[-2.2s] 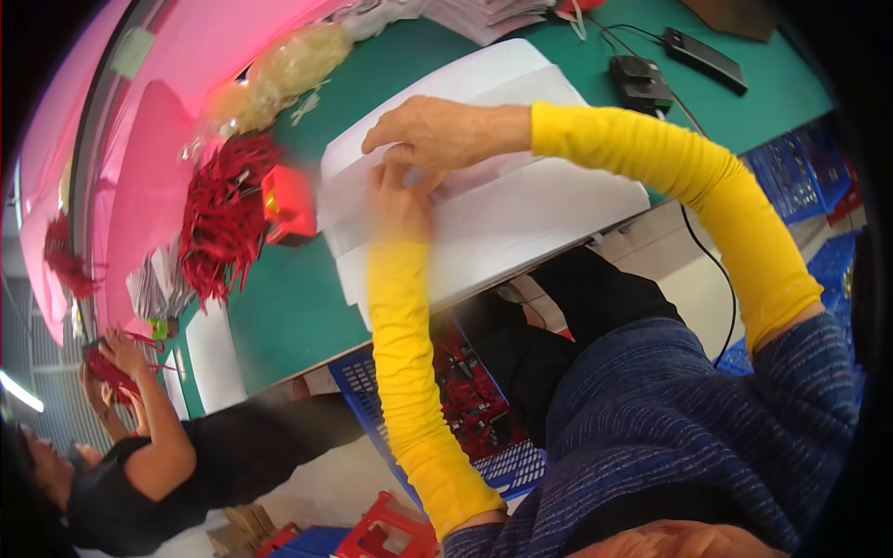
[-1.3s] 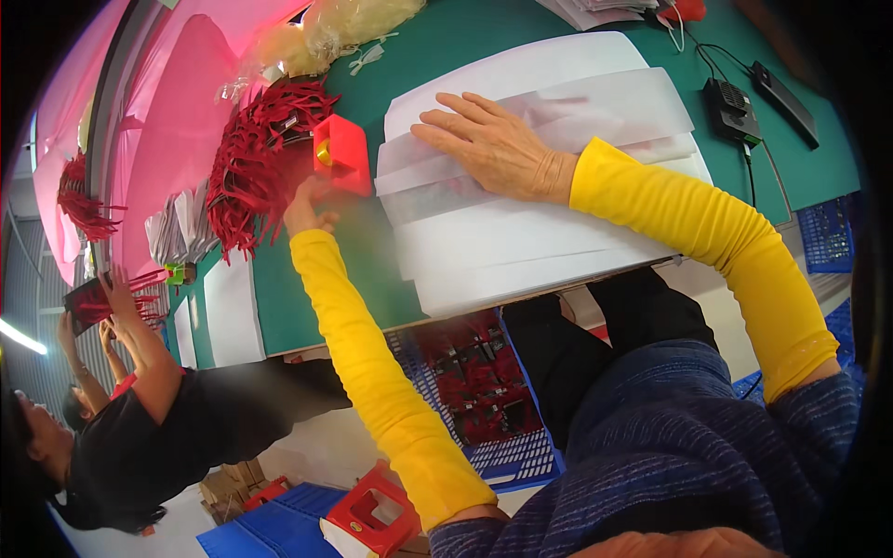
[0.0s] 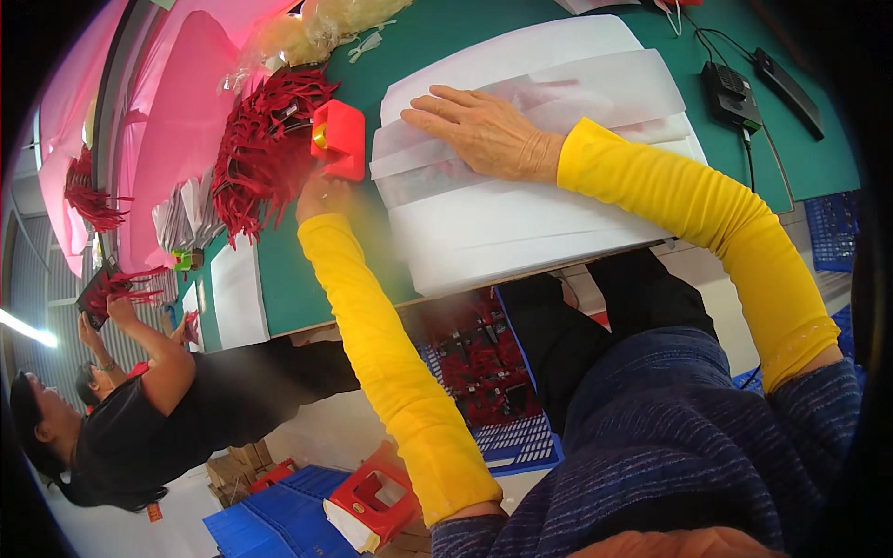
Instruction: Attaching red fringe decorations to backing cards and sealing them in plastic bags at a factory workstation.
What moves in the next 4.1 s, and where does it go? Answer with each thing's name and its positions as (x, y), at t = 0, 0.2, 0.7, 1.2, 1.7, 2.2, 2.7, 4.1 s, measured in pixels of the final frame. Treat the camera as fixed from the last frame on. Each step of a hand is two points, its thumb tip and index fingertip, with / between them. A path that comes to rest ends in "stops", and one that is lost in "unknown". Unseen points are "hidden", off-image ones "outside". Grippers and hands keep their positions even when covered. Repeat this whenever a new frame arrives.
white tissue-wrapped packet: (523, 128) (518, 130) (530, 122) (525, 121) (529, 119) (532, 110) (527, 116) (533, 118)
left hand: (332, 190)/(333, 191) (323, 195)/(324, 193) (408, 154)/(417, 141) (416, 178)/(426, 155) (433, 169)/(432, 159) (414, 151)/(400, 144) (393, 146)/(397, 130) (527, 141)/(543, 126)
right hand: (448, 146)/(408, 117) (454, 139)/(414, 114) (447, 140)/(410, 107) (447, 141)/(443, 154) (450, 165)/(443, 173) (446, 164)/(431, 170) (454, 163)/(449, 172) (612, 88)/(593, 43)

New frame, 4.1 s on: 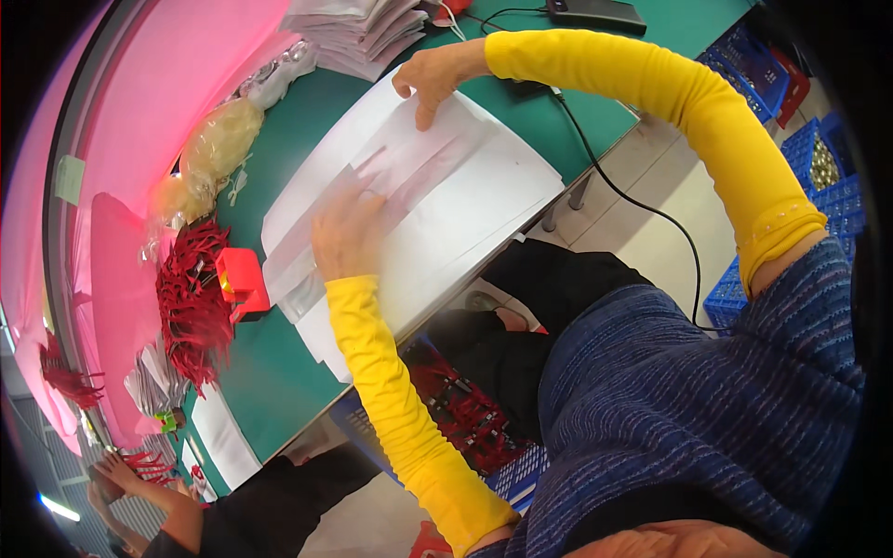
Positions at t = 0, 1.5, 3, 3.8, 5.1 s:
white tissue-wrapped packet: (374, 193) (318, 250) (318, 253) (262, 58) (362, 27)
left hand: (376, 215)/(382, 196) (350, 269)/(333, 256) (275, 315)/(271, 312) (231, 91)/(244, 82) (330, 277)/(338, 260)
right hand: (428, 127)/(402, 94) (304, 248)/(304, 240) (321, 278)/(284, 249) (262, 80)/(250, 46) (334, 27)/(324, 16)

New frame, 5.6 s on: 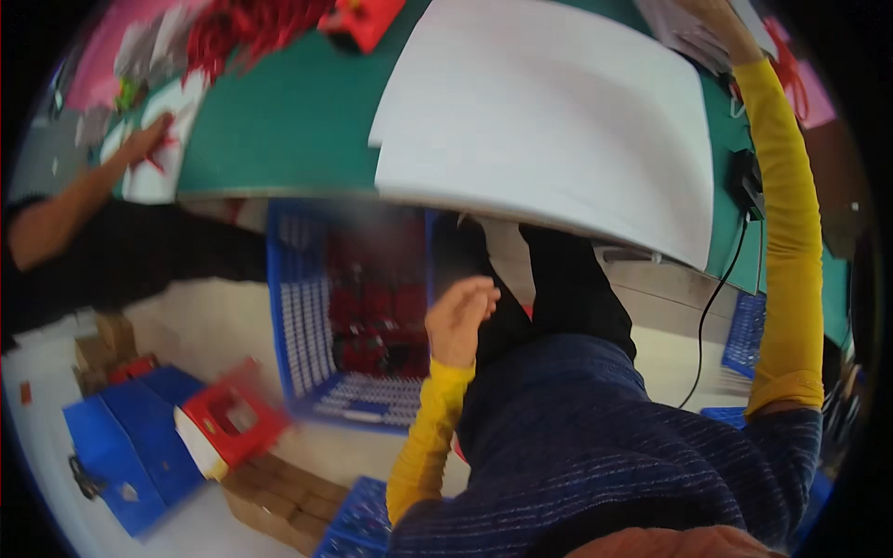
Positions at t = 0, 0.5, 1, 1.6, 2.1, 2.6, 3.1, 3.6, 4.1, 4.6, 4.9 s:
black card with red ribbon bows: hidden (409, 243) (409, 243) (412, 238) (408, 237) (329, 251) (221, 246) (198, 221) (264, 147) (240, 171) (192, 190)
left hand: (482, 293)/(489, 283) (427, 303)/(423, 298) (424, 283)/(417, 282) (435, 264)/(432, 265) (406, 273)/(407, 273) (358, 281)/(350, 278) (265, 288)/(258, 269) (262, 395)/(279, 369) (113, 351)/(128, 258) (78, 234)/(138, 167) (50, 232)/(97, 177)
right hand: outside (448, 202)/(386, 137) (461, 220)/(395, 136) (459, 215)/(396, 134) (465, 214)/(409, 135) (424, 210)/(379, 144) (190, 263)/(194, 237) unknown

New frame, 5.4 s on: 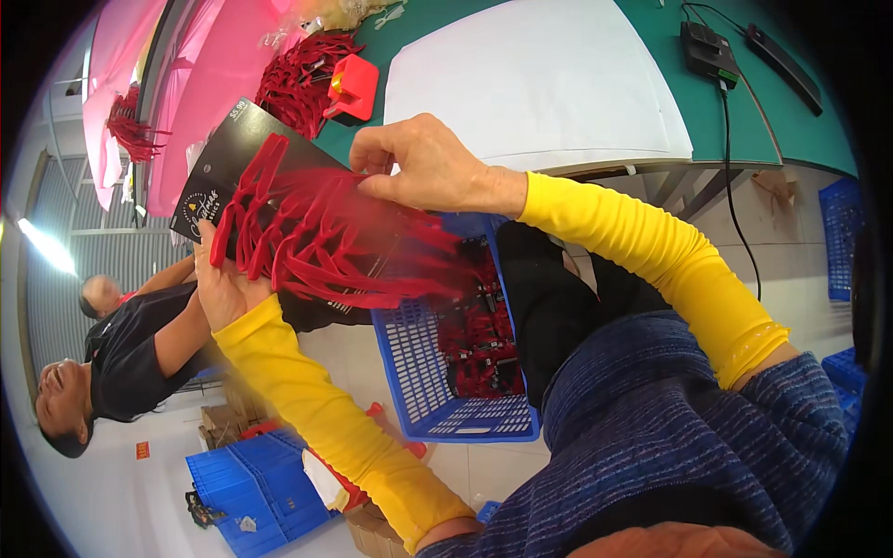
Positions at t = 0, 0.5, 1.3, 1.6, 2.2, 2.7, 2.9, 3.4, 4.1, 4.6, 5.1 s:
black card with red ribbon bows: (293, 216) (291, 208) (283, 195) (266, 193) (265, 153) (252, 162) (267, 145) (274, 138) (270, 137) (261, 127) (235, 119)
left hand: (197, 225)/(225, 200) (191, 227)/(221, 198) (186, 219)/(208, 192) (177, 221)/(197, 192) (170, 195)/(197, 159) (159, 205)/(187, 168) (166, 188)/(196, 153) (179, 189)/(208, 147) (171, 187)/(199, 145) (162, 179)/(189, 138) (131, 186)/(164, 134)
right hand: (368, 182)/(369, 169) (368, 145)/(373, 152) (385, 173)/(394, 172) (391, 190)/(393, 182) (358, 233)/(348, 211) (365, 188)/(366, 183) (369, 173)/(371, 166) (351, 156)/(336, 141) (345, 177)/(326, 167) (337, 163)/(328, 156) (387, 161)/(387, 127)

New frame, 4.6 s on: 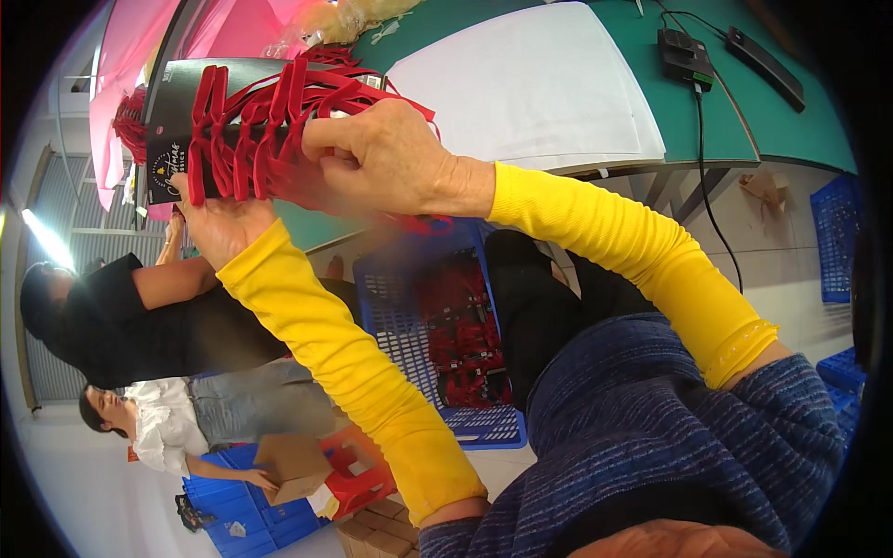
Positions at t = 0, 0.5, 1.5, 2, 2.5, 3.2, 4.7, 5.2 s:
black card with red ribbon bows: (262, 133) (239, 125) (267, 129) (259, 139) (260, 125) (259, 120) (241, 125) (243, 109)
left hand: (171, 174)/(197, 140) (143, 179)/(175, 134) (173, 163)/(204, 126) (171, 173)/(193, 143) (169, 162)/(193, 130) (164, 157)/(193, 124) (151, 182)/(177, 138) (142, 162)/(166, 119)
right hand: (328, 166)/(321, 160) (373, 165)/(374, 134) (336, 165)/(326, 156) (333, 158)/(317, 156) (319, 151)/(300, 148) (334, 146)/(331, 141) (366, 115)/(376, 94) (349, 218)/(327, 205)

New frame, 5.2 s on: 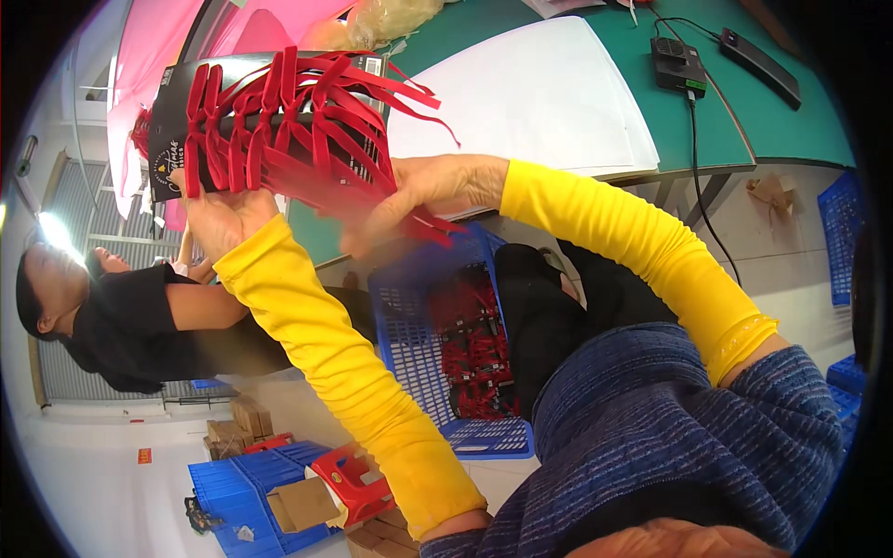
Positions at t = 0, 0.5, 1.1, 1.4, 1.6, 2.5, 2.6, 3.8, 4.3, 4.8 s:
black card with red ribbon bows: (268, 128) (277, 127) (268, 167) (260, 167) (256, 174) (241, 131) (235, 131) (201, 132) (212, 134) (289, 105)
left hand: (171, 174)/(193, 134) (187, 165)/(210, 131) (176, 179)/(201, 155) (158, 188)/(183, 162) (145, 190)/(171, 165) (134, 147)/(161, 122) (127, 152)/(156, 125) (85, 170)/(110, 143) (105, 162)/(136, 130) (216, 133)/(224, 112)
right hand: (367, 230)/(347, 218) (391, 165)/(394, 179) (464, 190)/(455, 169) (341, 121)/(330, 116) (361, 140)/(366, 138) (406, 156)/(340, 156) (387, 116)/(340, 118) (318, 124)/(283, 129) (306, 149)/(282, 168) (367, 96)/(373, 102)

